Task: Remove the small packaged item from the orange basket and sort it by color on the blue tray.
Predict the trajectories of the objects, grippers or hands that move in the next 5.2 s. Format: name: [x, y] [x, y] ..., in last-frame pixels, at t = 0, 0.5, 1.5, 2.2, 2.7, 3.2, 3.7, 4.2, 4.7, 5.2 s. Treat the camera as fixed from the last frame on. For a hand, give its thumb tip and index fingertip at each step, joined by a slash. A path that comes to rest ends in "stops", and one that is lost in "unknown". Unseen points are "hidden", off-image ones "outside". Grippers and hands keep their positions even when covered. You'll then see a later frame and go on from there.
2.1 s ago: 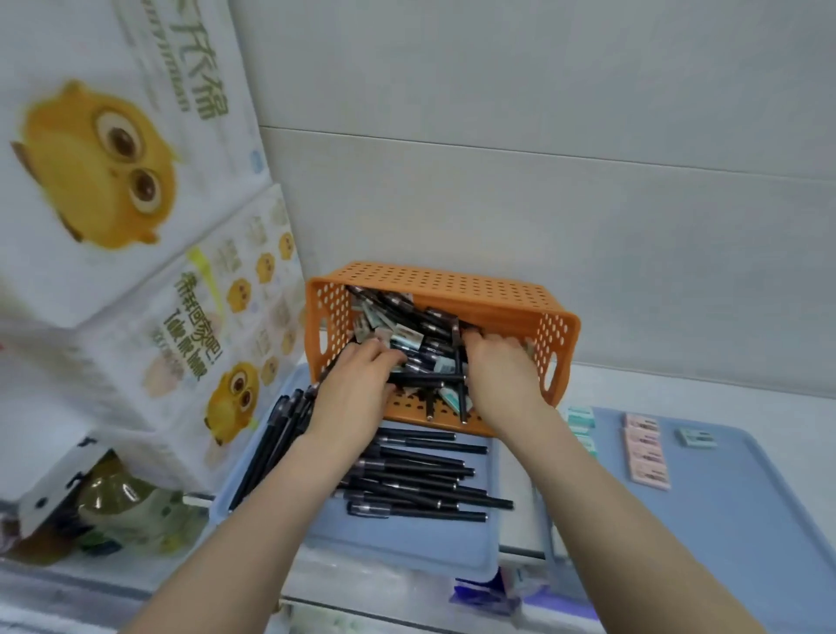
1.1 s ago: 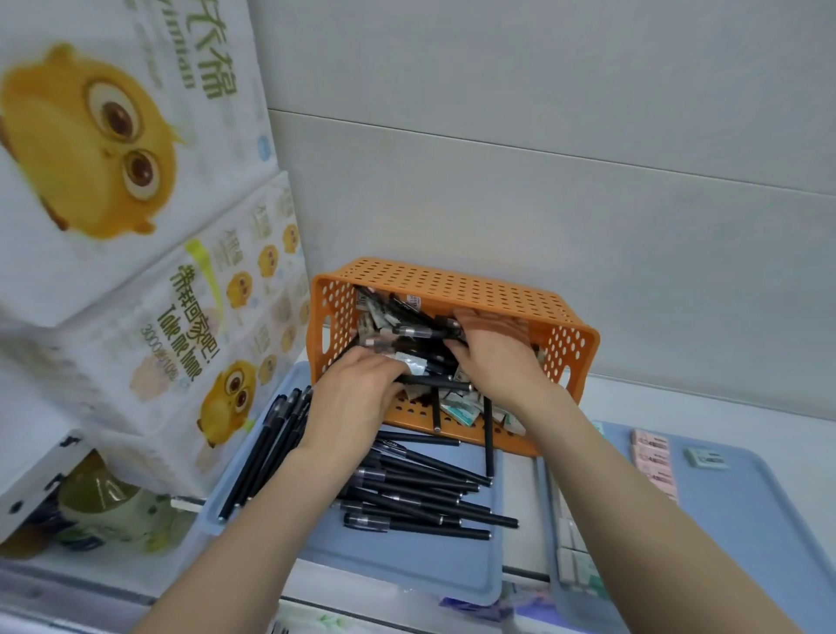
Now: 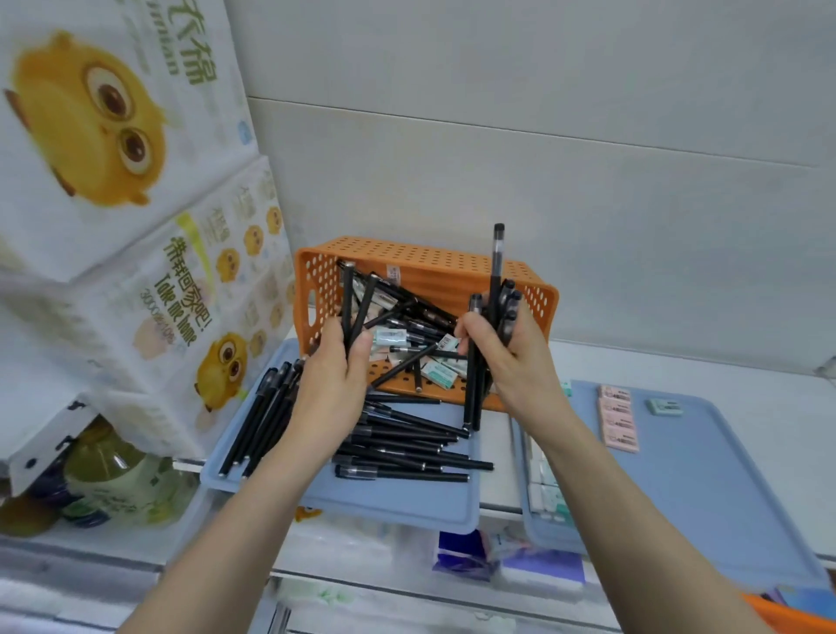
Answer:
small bunch of black pens: [354, 311] [395, 368] hidden hidden hidden hidden hidden hidden hidden hidden
bunch of black pens: [489, 327] [480, 365] [420, 439] [416, 451] [426, 444] [426, 444] [426, 444] [426, 444] [426, 444] hidden
black pen: hidden hidden [477, 409] [405, 409] hidden hidden hidden hidden hidden hidden
black pen: hidden hidden [447, 354] [447, 354] [392, 364] [413, 404] hidden hidden hidden hidden
black pen: hidden [368, 329] [368, 329] [368, 329] [368, 329] [368, 329] [368, 329] [368, 329] [369, 374] [402, 362]
left hand: [369, 329]/[367, 335] [410, 389]/[401, 374] [402, 453]/[381, 393] [381, 448]/[376, 407] [399, 449]/[383, 404] [412, 442]/[388, 404] [405, 440]/[390, 394] [403, 445]/[383, 410] [401, 438]/[379, 395] [408, 392]/[379, 366]
right hand: [468, 314]/[468, 316] [464, 355]/[469, 332] [485, 379]/[475, 377] [415, 415]/[418, 401] [451, 359]/[433, 339] [425, 368]/[441, 365] [450, 352]/[456, 349] [463, 359]/[475, 373] [412, 363]/[422, 376] [448, 360]/[443, 330]

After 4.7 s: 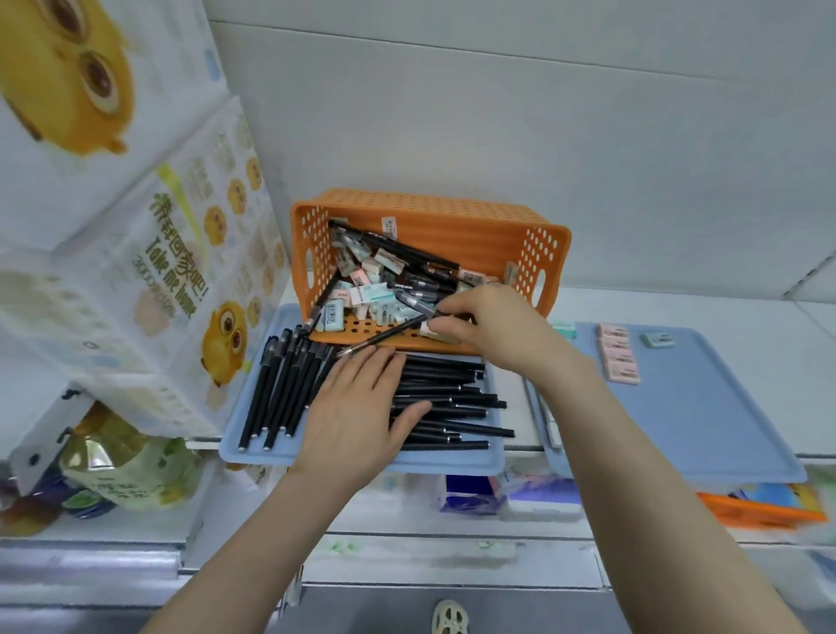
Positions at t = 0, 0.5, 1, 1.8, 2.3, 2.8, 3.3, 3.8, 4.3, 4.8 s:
black pen: [385, 335] [414, 320] hidden hidden hidden hidden hidden hidden hidden hidden
thick bundle of black pens: [408, 255] [408, 255] [416, 258] [411, 260] [457, 276] [502, 271] [496, 268] [462, 259] [418, 293] [360, 243]
left hand: [423, 395]/[393, 356] [426, 349]/[387, 326] [425, 355]/[412, 349] [425, 353]/[411, 346] [444, 239]/[452, 220] [444, 234]/[455, 229] [508, 288]/[513, 252] [485, 275]/[485, 260] [455, 279]/[449, 250] [397, 241]/[386, 239]
right hand: [429, 320]/[437, 332] [457, 314]/[448, 285] [456, 292]/[445, 250] [439, 282]/[447, 267] [444, 304]/[457, 299] [492, 243]/[495, 246] [490, 221]/[496, 182] [488, 198]/[455, 185] [441, 229]/[410, 209] [376, 300]/[382, 313]

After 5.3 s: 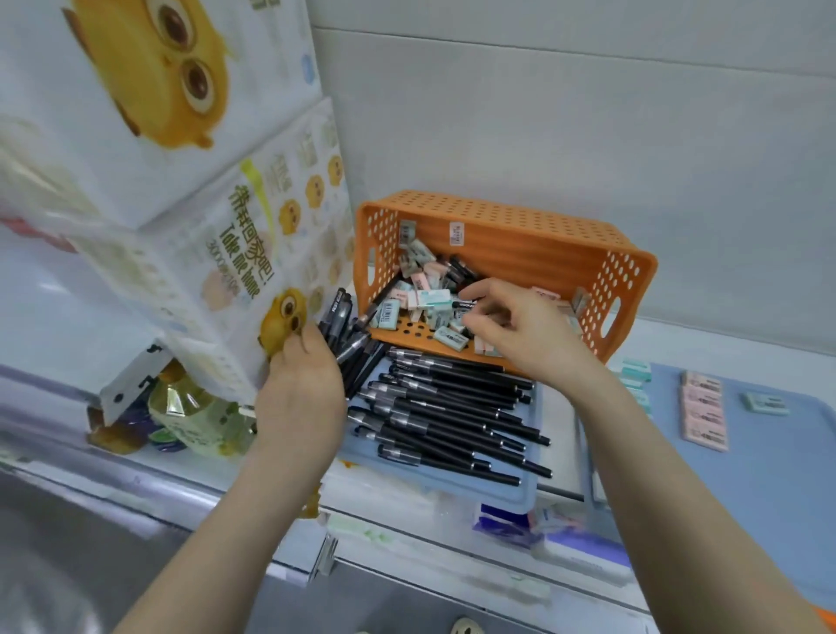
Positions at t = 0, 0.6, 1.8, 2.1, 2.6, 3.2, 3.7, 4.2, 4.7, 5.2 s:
few black pens: [460, 275] [460, 275] [469, 288] [488, 255] [491, 275] [444, 375] [471, 384] [475, 396] stops
handful of green-and-white erasers: hidden hidden hidden hidden hidden [439, 304] [439, 304] [449, 302] [461, 305] [459, 292]
white-and-teal eraser: hidden hidden hidden hidden hidden hidden hidden [524, 331] [512, 315] [520, 278]
left hand: [295, 376]/[295, 345] [345, 366]/[326, 308] [427, 335]/[428, 290] [427, 319]/[435, 283] [432, 244]/[442, 244] [419, 344]/[432, 330] [430, 364]/[441, 347] [432, 311]/[445, 275] [457, 307]/[467, 280] [457, 280]/[464, 270]
right hand: [464, 313]/[459, 296] [469, 313]/[462, 298] [474, 306]/[487, 271] [495, 265]/[500, 246] [500, 289]/[497, 268] [445, 388]/[448, 349] [508, 363]/[497, 341] [533, 343]/[516, 325] [505, 326]/[496, 305] [498, 276]/[504, 264]

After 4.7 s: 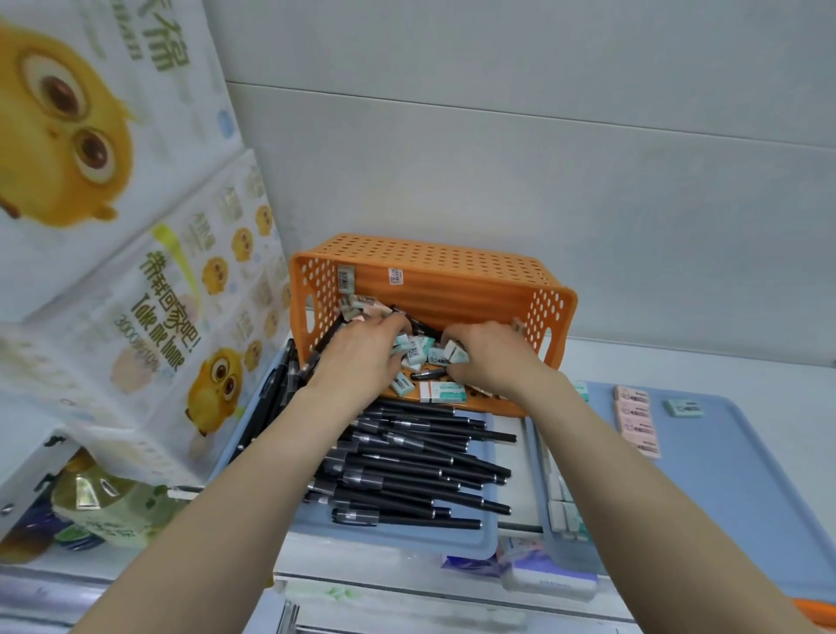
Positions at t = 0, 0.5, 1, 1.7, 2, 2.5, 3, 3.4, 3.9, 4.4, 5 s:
handful of green-and-white erasers: [405, 348] [402, 337] [431, 368] [443, 370] [444, 375] [467, 402] [480, 422] [481, 403] [493, 410] [518, 426] [586, 468]
white-and-teal eraser: [456, 352] [459, 319] [464, 348] [571, 408] [570, 408] [566, 400] [564, 392] stops
white-and-teal eraser: hidden hidden hidden [463, 362] [464, 366] [489, 398] [507, 424] [570, 415] [586, 439] [594, 452] [594, 452]
small green eraser: hidden hidden hidden hidden hidden hidden hidden hidden hidden [547, 418] [709, 446]
left hand: [401, 350]/[408, 322] [398, 325]/[404, 313] [442, 333]/[446, 324] [461, 343]/[455, 327] [456, 345]/[452, 332] [481, 370]/[478, 358] [493, 391]/[490, 370] [499, 382]/[495, 360] [513, 395]/[510, 397] [549, 427]/[538, 414] [592, 451]/[608, 435]
right hand: [450, 364]/[440, 343] [438, 319]/[442, 306] [449, 339]/[451, 313] [569, 394]/[571, 388] [559, 430]/[566, 403] [569, 422]/[562, 385] [579, 403]/[576, 390] [584, 409]/[576, 397] [586, 448]/[585, 431] [565, 418]/[558, 413] [735, 449]/[711, 435]

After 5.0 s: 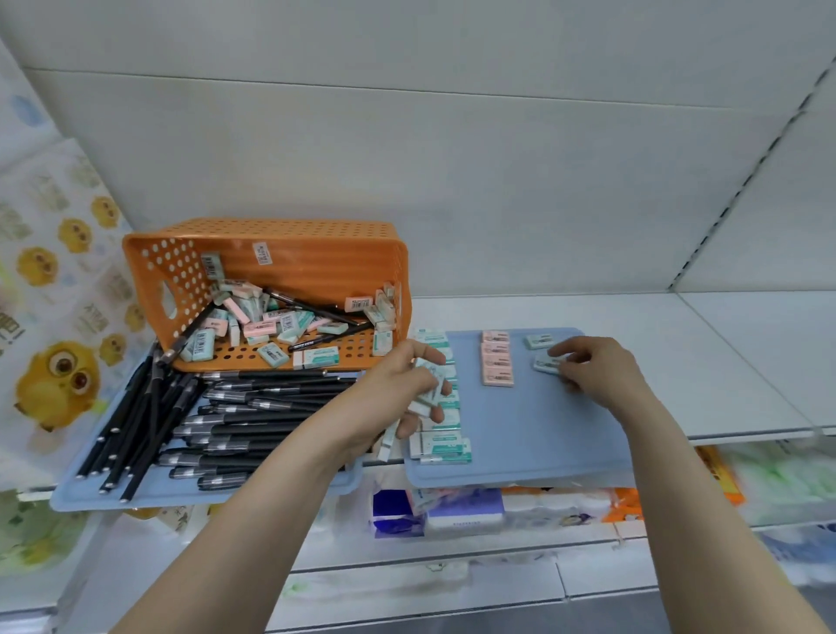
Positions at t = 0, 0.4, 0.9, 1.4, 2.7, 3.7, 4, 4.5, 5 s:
handful of green-and-white erasers: [421, 392] [469, 371] [484, 345] [474, 360] [353, 415] [420, 395] [426, 410] [427, 412] hidden
small green eraser: [547, 365] [549, 361] hidden hidden [541, 348] stops
small green eraser: hidden [491, 358] [507, 343] [542, 371] [548, 362] stops
left hand: [428, 378]/[443, 363] [480, 349]/[486, 341] [502, 346]/[502, 332] [470, 348]/[483, 334] [340, 316]/[371, 338] [398, 409]/[411, 359] [406, 415]/[412, 374] [404, 421]/[411, 392] [255, 340]/[258, 315]
right hand: [570, 364]/[551, 356] [563, 374]/[553, 359] [536, 324]/[529, 322] [550, 377]/[536, 362] [437, 400]/[432, 390] [437, 400]/[431, 361] [426, 426]/[415, 397] [433, 401]/[425, 402] [319, 358]/[307, 341]

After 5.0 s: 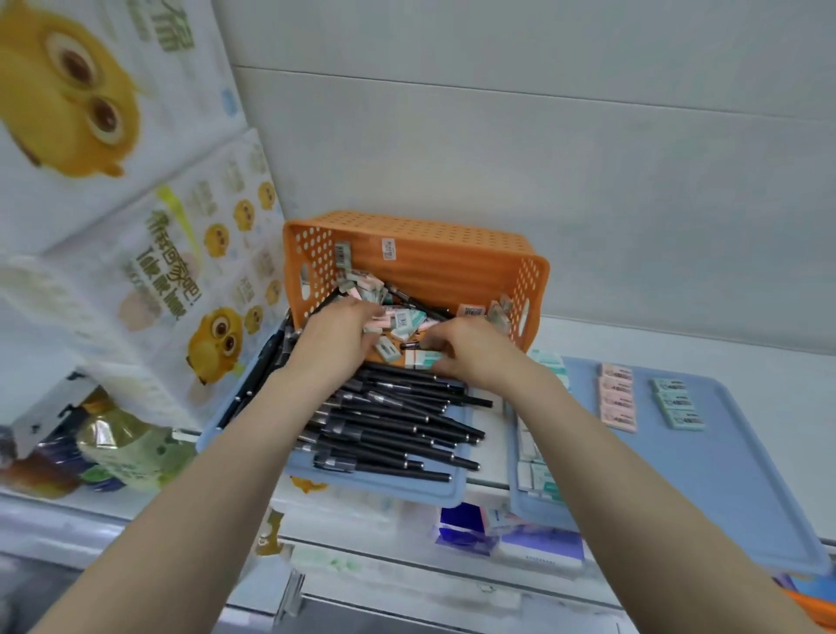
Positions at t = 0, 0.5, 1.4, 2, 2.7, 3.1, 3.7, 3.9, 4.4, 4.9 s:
white-and-teal eraser: hidden hidden [435, 308] [583, 417] [563, 431] stops
small green eraser: hidden hidden [415, 295] [492, 347] [551, 403] [601, 382] [710, 424] [692, 442] hidden hidden
white-and-teal eraser: hidden hidden [401, 304] [483, 381] [524, 430] [529, 402] [602, 383] [622, 387] [608, 388] [622, 371]
left hand: [377, 334]/[381, 310] [399, 349]/[388, 325] [422, 300]/[426, 293] [498, 353]/[499, 353] [542, 405]/[547, 414] [538, 399]/[555, 390] [601, 391]/[604, 371] [621, 396]/[624, 374] [603, 397]/[611, 371] [547, 382]/[561, 341]
right hand: [433, 364]/[422, 343] [427, 331]/[393, 304] [419, 331]/[412, 302] [559, 429]/[565, 398] [564, 422]/[567, 408] [615, 388]/[605, 366] [730, 427]/[712, 416] [695, 442]/[693, 436] [660, 384]/[653, 381] [624, 378]/[631, 365]

